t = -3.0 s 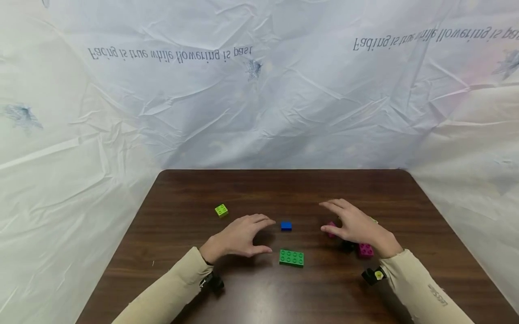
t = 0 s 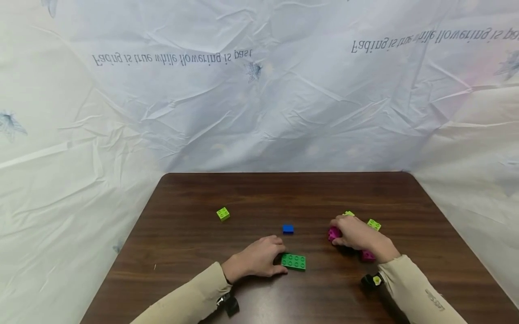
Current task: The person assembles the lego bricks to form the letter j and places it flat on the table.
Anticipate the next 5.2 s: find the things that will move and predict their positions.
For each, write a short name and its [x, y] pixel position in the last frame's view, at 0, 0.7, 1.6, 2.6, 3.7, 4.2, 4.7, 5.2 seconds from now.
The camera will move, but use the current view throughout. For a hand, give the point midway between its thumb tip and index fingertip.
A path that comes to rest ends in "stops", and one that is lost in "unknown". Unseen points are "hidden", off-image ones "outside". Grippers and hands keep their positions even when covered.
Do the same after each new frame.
flat green lego plate: [294, 262] [291, 260] [285, 250] stops
magenta lego brick: [334, 234] [337, 236] [329, 231] [309, 230] [307, 239] [301, 243] [299, 244] [298, 246]
left hand: [289, 267] [286, 266] [279, 256] stops
right hand: [334, 237] [336, 239] [329, 233] [308, 234] [306, 242] [299, 247] [296, 247] [294, 252]

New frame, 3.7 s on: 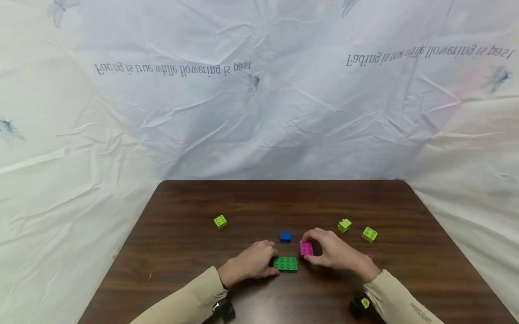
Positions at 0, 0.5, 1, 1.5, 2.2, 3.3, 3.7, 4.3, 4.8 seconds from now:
magenta lego brick: [307, 248] [300, 253] [298, 254] [297, 257] stops
right hand: [305, 252] [298, 258] [295, 258] [293, 262] stops

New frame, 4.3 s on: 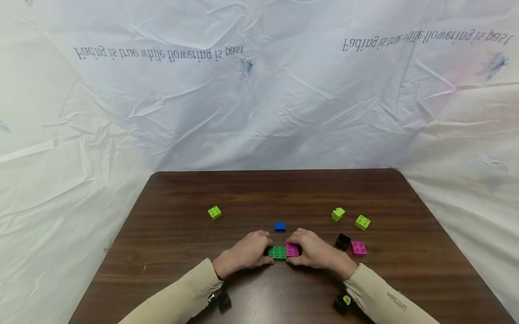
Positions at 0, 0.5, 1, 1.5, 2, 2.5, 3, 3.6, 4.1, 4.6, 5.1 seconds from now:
lime green lego brick: [214, 212] [214, 212] [214, 212] [214, 212] [214, 212] [214, 212] [215, 210] [215, 211] [215, 211] [220, 213] [231, 214]
left hand: [274, 260] [275, 257] [260, 238] [241, 220] [227, 209] [224, 209] [221, 210] [218, 212] [218, 212] [224, 215] [236, 216]

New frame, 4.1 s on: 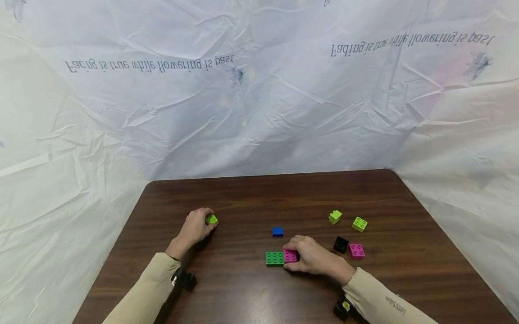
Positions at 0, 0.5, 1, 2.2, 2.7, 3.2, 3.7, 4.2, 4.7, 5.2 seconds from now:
lime green lego brick: [211, 220] [216, 221] [227, 222] [254, 237] [257, 242] [260, 245] [259, 247] [262, 253] stops
left hand: [215, 221] [220, 223] [233, 224] [260, 239] [264, 245] [267, 248] [267, 251] [270, 256] [270, 258] [271, 260]

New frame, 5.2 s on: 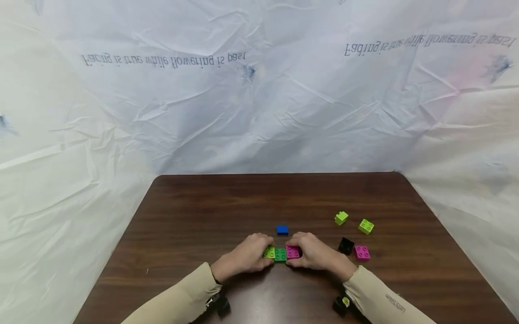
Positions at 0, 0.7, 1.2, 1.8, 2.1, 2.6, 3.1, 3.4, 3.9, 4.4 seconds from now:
right hand: [287, 258] [286, 258] [283, 258] [283, 258] [284, 257] [290, 237] [315, 207] [323, 202] [332, 201] [334, 205]

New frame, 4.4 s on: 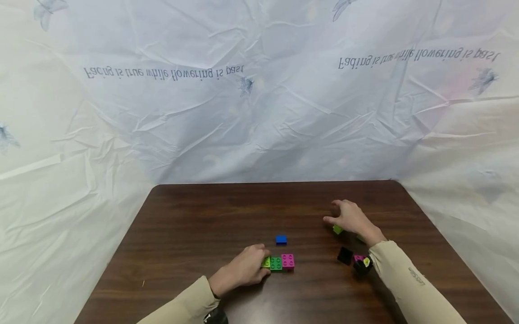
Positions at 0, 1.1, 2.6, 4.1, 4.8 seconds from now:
lime green lego brick: [337, 229] [338, 225] [306, 228] [288, 252] [287, 255]
right hand: [331, 212] [338, 226] [306, 232] [288, 256] [287, 260]

